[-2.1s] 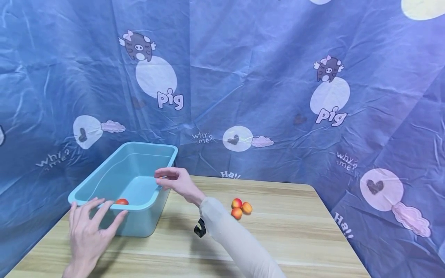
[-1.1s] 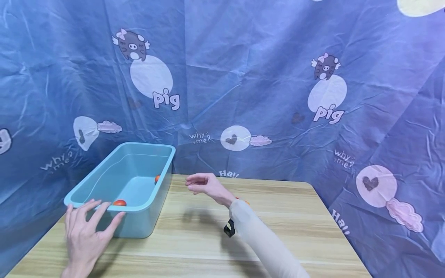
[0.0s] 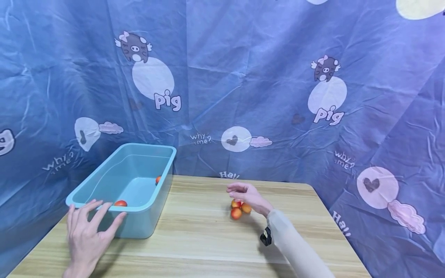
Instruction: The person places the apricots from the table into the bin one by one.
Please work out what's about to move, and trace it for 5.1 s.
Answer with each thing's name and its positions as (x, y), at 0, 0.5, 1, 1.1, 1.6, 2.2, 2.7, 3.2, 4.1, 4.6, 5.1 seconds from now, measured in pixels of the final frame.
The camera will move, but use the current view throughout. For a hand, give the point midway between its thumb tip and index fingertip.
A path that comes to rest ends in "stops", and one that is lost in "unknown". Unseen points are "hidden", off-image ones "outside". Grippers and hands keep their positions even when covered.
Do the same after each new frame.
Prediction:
yellow-orange apricot: (246, 208) (246, 208) (246, 208) (246, 208) (246, 208) (247, 210) (246, 208) (244, 203) (233, 194) (225, 189) (214, 187)
right hand: (233, 193) (247, 193) (251, 201) (251, 203) (251, 209) (250, 212) (250, 210) (248, 205) (236, 196) (227, 193) (215, 189)

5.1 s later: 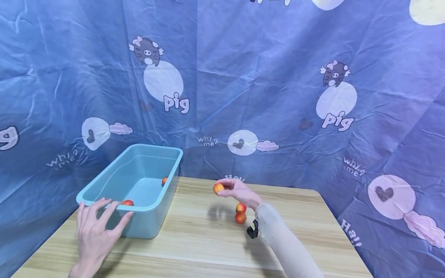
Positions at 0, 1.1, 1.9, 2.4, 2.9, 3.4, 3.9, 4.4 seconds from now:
yellow-orange apricot: (219, 188) (187, 180) (157, 168) (150, 167) (149, 205) stops
right hand: (220, 191) (187, 182) (157, 170) (148, 169) (151, 167) (152, 171) (160, 174) (176, 181)

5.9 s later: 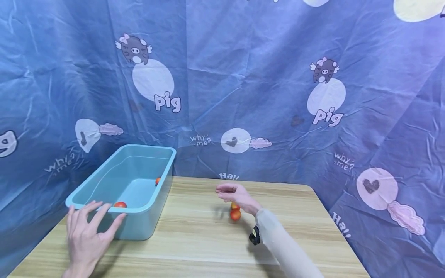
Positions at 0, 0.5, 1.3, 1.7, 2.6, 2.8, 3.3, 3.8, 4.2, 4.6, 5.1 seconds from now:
red-orange apricot: (236, 215) (236, 215) (235, 217) (236, 219) (235, 218) (233, 219) (224, 215) (208, 208) (199, 203) (190, 196) (176, 186)
right hand: (222, 194) (232, 202) (239, 216) (239, 220) (238, 220) (236, 221) (227, 218) (212, 211) (202, 205) (192, 197) (177, 187)

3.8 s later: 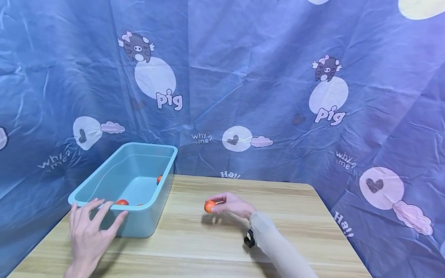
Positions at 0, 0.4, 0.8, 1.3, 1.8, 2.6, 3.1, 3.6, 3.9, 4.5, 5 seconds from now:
red-orange apricot: (210, 206) (201, 201) (192, 194) (178, 184) (164, 176) (153, 172) (149, 174) (133, 205) hidden hidden hidden
right hand: (213, 209) (203, 203) (193, 195) (179, 185) (164, 176) (151, 173) (148, 175) (148, 176) (149, 177) (155, 178) (166, 182)

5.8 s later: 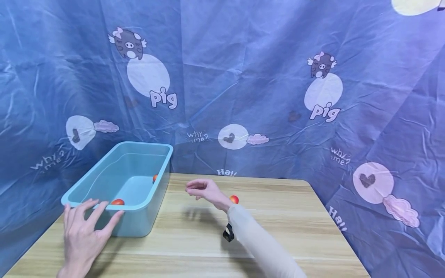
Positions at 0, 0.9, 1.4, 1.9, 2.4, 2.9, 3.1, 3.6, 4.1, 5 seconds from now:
red and yellow apricot: (234, 201) (234, 201) (234, 201) (234, 201) (234, 201) (234, 202) (235, 202) (236, 202) (234, 197) (219, 192)
right hand: (190, 190) (225, 184) (237, 185) (240, 192) (238, 199) (238, 203) (236, 204) (235, 205) (235, 199) (220, 192)

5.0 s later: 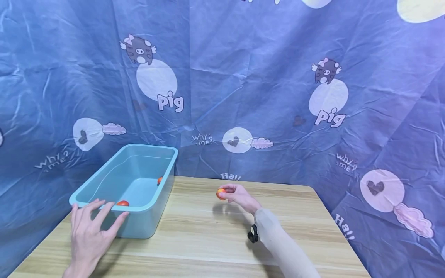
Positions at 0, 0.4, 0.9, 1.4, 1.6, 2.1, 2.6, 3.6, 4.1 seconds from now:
red and yellow apricot: (222, 194) (216, 188) (206, 185) (194, 181) (187, 180) (174, 178) (156, 175) (150, 198) hidden
right hand: (223, 194) (216, 188) (206, 186) (193, 183) (187, 182) (174, 179) (156, 176) (153, 178) (157, 177)

